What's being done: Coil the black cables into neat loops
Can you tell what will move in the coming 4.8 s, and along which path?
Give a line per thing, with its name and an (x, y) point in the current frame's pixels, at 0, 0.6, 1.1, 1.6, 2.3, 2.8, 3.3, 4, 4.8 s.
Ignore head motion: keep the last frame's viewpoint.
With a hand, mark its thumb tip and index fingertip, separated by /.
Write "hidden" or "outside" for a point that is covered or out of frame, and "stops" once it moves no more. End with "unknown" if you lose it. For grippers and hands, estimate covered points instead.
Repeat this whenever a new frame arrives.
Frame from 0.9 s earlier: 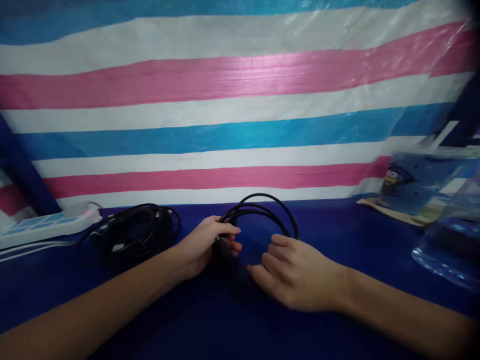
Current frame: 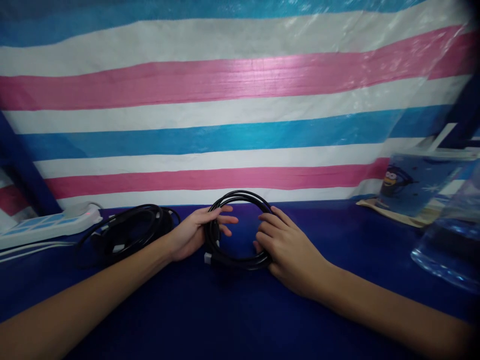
black HDMI cable: (240, 230) (237, 226) (239, 235) (236, 234) (256, 218) (268, 212) (268, 211) (249, 232) (251, 240)
left hand: (223, 209)/(233, 208) (214, 203)/(226, 215) (215, 201)/(232, 213) (223, 212)/(230, 212) (228, 218)/(229, 217) (237, 221)/(227, 222) (233, 216)/(239, 215) (230, 206)/(230, 200) (235, 206)/(235, 226)
right hand: (259, 245)/(258, 247) (257, 244)/(260, 253) (261, 246)/(257, 251) (261, 243)/(259, 251) (277, 212)/(274, 216) (284, 199)/(276, 206) (287, 198)/(282, 206) (262, 216)/(259, 229) (270, 207)/(258, 199)

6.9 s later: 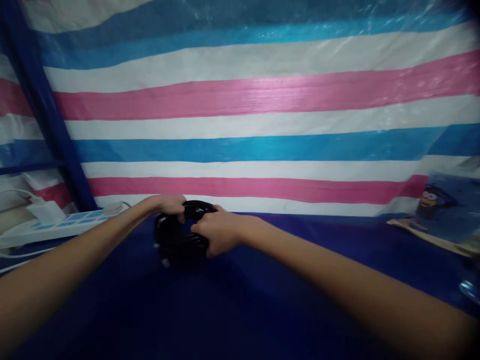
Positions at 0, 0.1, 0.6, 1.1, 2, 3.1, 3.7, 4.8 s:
bundle of black cables: (185, 232) (209, 234) (252, 234) (273, 219) (267, 209) (266, 225) (271, 233) (269, 233)
left hand: (185, 218)/(187, 218) (209, 221)/(210, 220) (246, 201)/(249, 191) (250, 216)/(253, 204) (266, 226)/(257, 213) (258, 221)/(254, 226) (266, 216)/(248, 224) (205, 239)/(205, 229)
right hand: (209, 253)/(201, 243) (236, 260)/(227, 248) (283, 256)/(270, 249) (292, 211)/(286, 207) (280, 222)/(275, 202) (280, 232)/(286, 226) (281, 223)/(288, 233) (352, 261)/(335, 242)

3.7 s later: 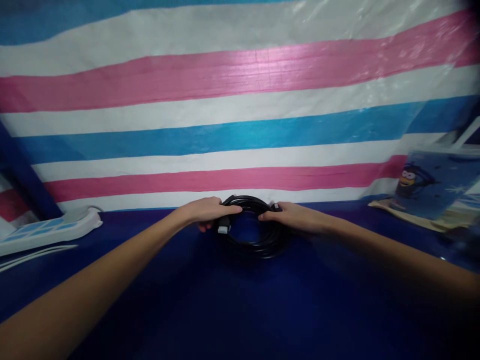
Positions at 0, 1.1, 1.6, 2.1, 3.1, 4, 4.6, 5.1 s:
bundle of black cables: (251, 226) (250, 227) (250, 227) (250, 227) (244, 192) (255, 177) (251, 235) (257, 241)
left hand: (244, 209)/(228, 219) (179, 241)/(182, 228) (179, 241)/(183, 227) (177, 241)/(185, 232) (260, 152)/(262, 164) (165, 142)/(157, 152) (146, 91)/(148, 112) (230, 157)/(219, 176)
right hand: (260, 216)/(270, 224) (333, 247)/(318, 228) (334, 246)/(319, 229) (334, 246)/(319, 231) (283, 143)/(253, 165) (295, 138)/(293, 110) (330, 70)/(338, 37) (278, 93)/(262, 104)

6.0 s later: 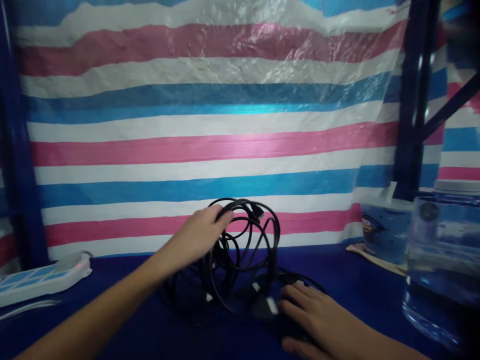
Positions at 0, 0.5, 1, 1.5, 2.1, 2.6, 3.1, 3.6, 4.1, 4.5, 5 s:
bundle of black cables: (236, 265) (214, 254) (231, 260) (226, 265) (209, 261) (209, 255) (236, 264) stops
black HDMI cable: hidden hidden hidden hidden hidden hidden (213, 198) (250, 185) (230, 197) (226, 183) (235, 188)
left hand: (234, 215)/(230, 225) (192, 214)/(188, 221) (216, 266)/(229, 240) (217, 315)/(216, 291) (210, 211)/(208, 210) (199, 172)/(202, 163) (154, 188)/(160, 189) (247, 168)/(243, 184) (229, 182)/(232, 181) (207, 153)/(207, 147) (217, 133)/(234, 149)
right hand: (292, 336)/(280, 319) (263, 166)/(261, 166) (260, 234)/(256, 225) (268, 202)/(240, 191) (195, 221)/(200, 216) (167, 237)/(169, 242) (262, 151)/(268, 156) (273, 177)/(261, 183) (261, 191)/(244, 197) (263, 179)/(248, 166) (251, 195)/(247, 195)

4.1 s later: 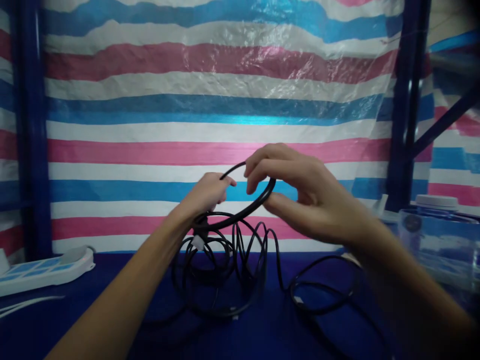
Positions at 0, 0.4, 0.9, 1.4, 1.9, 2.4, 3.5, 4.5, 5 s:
black HDMI cable: (236, 200) (234, 187) (242, 192) (260, 195) (254, 205) (272, 179) (265, 202) (270, 172) (272, 156)
left hand: (235, 186)/(237, 185) (218, 160)/(219, 155) (228, 144)/(242, 158) (252, 186)/(258, 177) (239, 196)/(250, 198) (250, 162)/(255, 168) (241, 191)/(262, 197) unknown
right hand: (266, 195)/(251, 200) (267, 186)/(253, 173) (256, 198)/(251, 199) (279, 185)/(260, 185) (259, 212)/(251, 212) (283, 177)/(304, 187) (259, 203)/(269, 215) (260, 179)/(242, 191) (302, 132)/(289, 141)

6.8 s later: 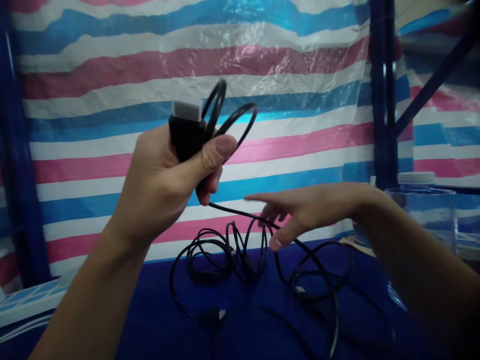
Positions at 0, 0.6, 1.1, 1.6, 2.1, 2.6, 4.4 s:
black HDMI cable: (214, 140) (251, 199) (245, 189) (145, 132) (261, 202) (251, 178) (189, 154)
left hand: (240, 142)/(224, 176) (287, 214)/(265, 236) (298, 223)/(286, 254) unknown
right hand: (275, 245)/(247, 212) (255, 148)/(253, 162) (257, 139)/(236, 177) (256, 190)/(261, 199) (238, 134)/(231, 165) (271, 106)/(260, 145) (237, 173)/(231, 145)

